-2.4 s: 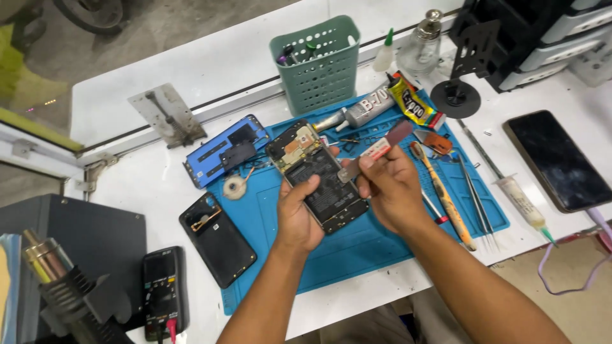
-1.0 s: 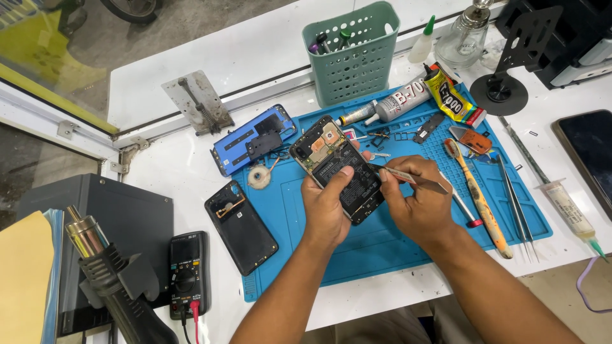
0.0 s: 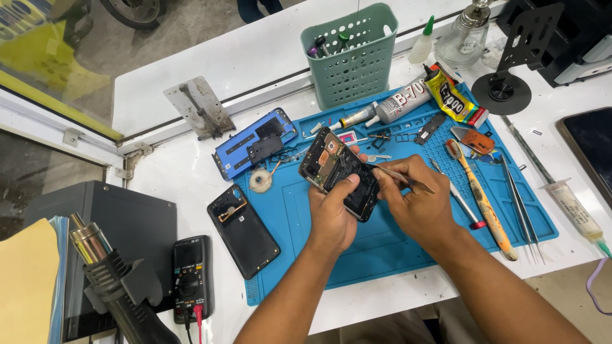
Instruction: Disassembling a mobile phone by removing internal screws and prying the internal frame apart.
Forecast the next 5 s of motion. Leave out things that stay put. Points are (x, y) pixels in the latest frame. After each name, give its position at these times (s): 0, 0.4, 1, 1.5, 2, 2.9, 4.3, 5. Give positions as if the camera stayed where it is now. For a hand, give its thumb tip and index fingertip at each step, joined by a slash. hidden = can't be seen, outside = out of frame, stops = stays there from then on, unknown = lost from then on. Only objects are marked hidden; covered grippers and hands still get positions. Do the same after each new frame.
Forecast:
opened phone with exposed battery and board: (340, 174) (345, 177) (345, 175) (348, 174) (347, 175) (348, 178) (353, 182) (352, 183)
flat metal pry tool with red and white label: (402, 179) (402, 179) (396, 177) (389, 168) (405, 163) (414, 160) stops
left hand: (361, 177)/(345, 148) (368, 182)/(354, 151) (366, 178)/(356, 150) (367, 177)/(361, 150) (364, 177)/(358, 149) (362, 181)/(361, 151) (358, 185)/(365, 154) (357, 186)/(365, 156)
right hand: (378, 168)/(385, 175) (377, 171)/(372, 166) (372, 168)/(369, 163) (375, 167)/(371, 160) (378, 169)/(372, 164) (385, 177)/(380, 170) (389, 184)/(382, 175) (390, 183)/(382, 175)

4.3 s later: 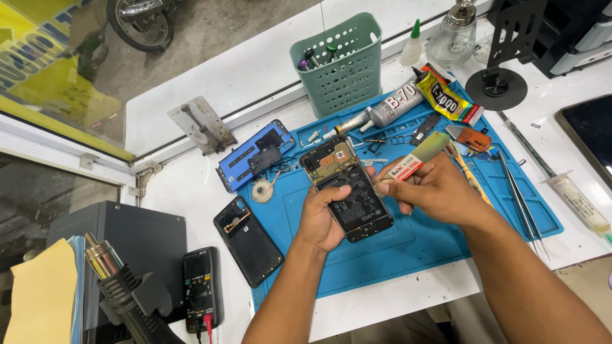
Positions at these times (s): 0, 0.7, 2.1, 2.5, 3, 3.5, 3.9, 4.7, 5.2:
opened phone with exposed battery and board: (347, 188) (347, 189) (328, 183) (331, 182) (328, 184) (326, 182) (327, 166) (311, 165) (315, 164)
flat metal pry tool with red and white label: (409, 164) (409, 163) (408, 160) (401, 167) (395, 177) (396, 173) (397, 168) (400, 181) (392, 193)
left hand: (352, 191)/(357, 160) (351, 192)/(358, 162) (339, 167)/(330, 164) (344, 169)/(333, 165) (347, 170)/(333, 166) (345, 171)/(331, 159) (350, 179)/(339, 154) (324, 171)/(317, 147) (326, 175)/(327, 146)
right hand: (382, 188)/(375, 180) (383, 187)/(375, 180) (376, 170)/(372, 162) (373, 169)/(367, 165) (370, 184)/(358, 184) (368, 182)/(357, 178) (366, 172)/(360, 171) (368, 177)/(367, 168) (372, 197)/(360, 191)

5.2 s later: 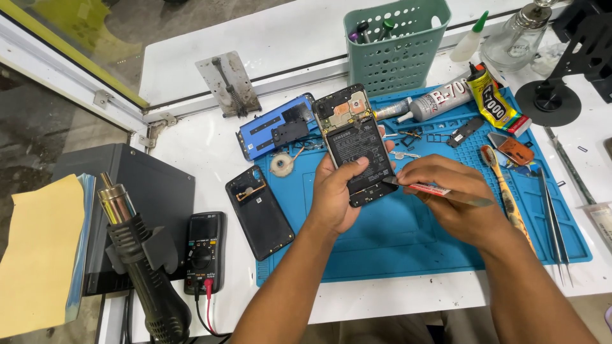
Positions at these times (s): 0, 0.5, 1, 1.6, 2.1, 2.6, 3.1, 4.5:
opened phone with exposed battery and board: (355, 145) (358, 145) (350, 146) (346, 148) (350, 147) (348, 152) (344, 153) (395, 190)
flat metal pry tool with red and white label: (434, 190) (418, 200) (413, 205) (407, 209) (407, 206) (403, 209) (400, 211) (527, 134)
left hand: (367, 159)/(370, 129) (372, 159)/(374, 132) (362, 152)/(366, 135) (352, 149)/(357, 128) (358, 152)/(365, 134) (353, 151)/(360, 134) (346, 150)/(358, 135) (410, 189)/(387, 172)
right hand: (410, 190)/(400, 182) (418, 193)/(393, 186) (405, 195)/(387, 187) (393, 202)/(383, 186) (394, 200)/(384, 186) (390, 200)/(381, 188) (387, 201)/(378, 187) (496, 147)/(511, 129)

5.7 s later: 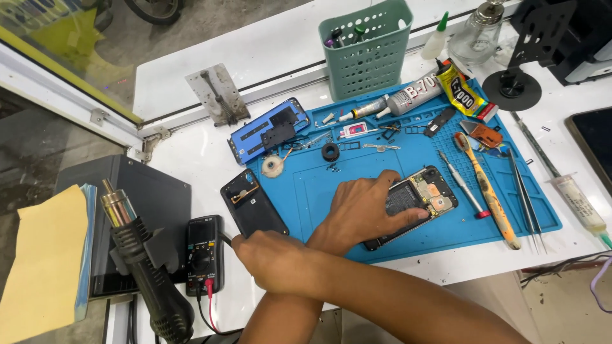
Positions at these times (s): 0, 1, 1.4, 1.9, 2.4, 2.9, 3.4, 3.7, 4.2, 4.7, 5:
opened phone with exposed battery and board: (406, 204) (383, 200) (385, 197) (385, 197) (386, 197) (387, 201) (385, 202) stops
flat metal pry tool with red and white label: (229, 240) (248, 257) stops
silver precision screwdriver with red cap: (463, 184) (463, 184) (463, 184) (463, 184) (463, 184) (460, 180) (479, 201) (452, 173) (447, 153) (457, 169) (455, 171)
metal tweezers: (527, 199) (527, 199) (523, 178) (534, 174) (535, 175) (514, 167) stops
worn orange toothbrush: (487, 190) (487, 190) (487, 190) (493, 185) (495, 179) stops
left hand: (423, 213)/(395, 179) (408, 219)/(372, 164) (408, 225)/(373, 165) (401, 224)/(377, 172) (401, 223)/(378, 174) (397, 227)/(379, 181) (397, 227)/(377, 185) (398, 226)/(377, 188) (415, 209)/(401, 170) (414, 210)/(404, 173) (416, 217)/(407, 174)
right hand: (272, 263)/(253, 259) (491, 234)/(512, 216) (492, 228)/(500, 216) (504, 214)/(513, 199) (512, 201)/(520, 193) (467, 203)/(470, 187) (488, 207)/(484, 201) (454, 166)/(456, 136) (440, 161)/(456, 118) (447, 181)/(474, 151) (445, 182)/(471, 152)

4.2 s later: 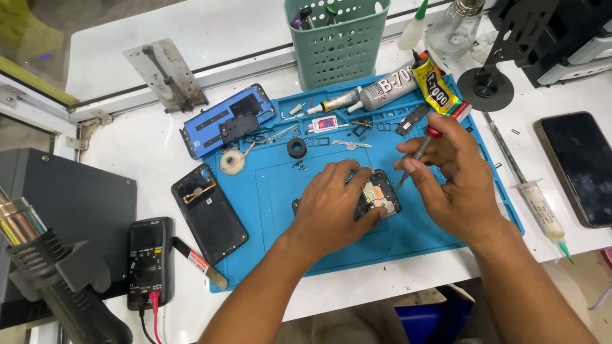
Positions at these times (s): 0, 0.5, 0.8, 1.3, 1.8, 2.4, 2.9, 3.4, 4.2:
silver precision screwdriver with red cap: (417, 158) (426, 174) (424, 176) (417, 180) (410, 177) (410, 176) (413, 172) (410, 175) (417, 178)
left hand: (382, 213)/(368, 171) (381, 214)/(372, 173) (382, 222)/(374, 175) (372, 200)/(370, 177) (370, 196)/(372, 181) (371, 196)/(373, 184) (376, 198)/(378, 187) (378, 202)/(377, 194) (382, 226)/(364, 172)
right hand: (410, 164)/(429, 119) (415, 185)/(444, 156) (414, 186)/(442, 157) (413, 187)/(440, 161) (399, 190)/(426, 156) (400, 187)/(420, 151) (405, 187)/(424, 150) (400, 190)/(420, 150) (410, 190)/(433, 155)

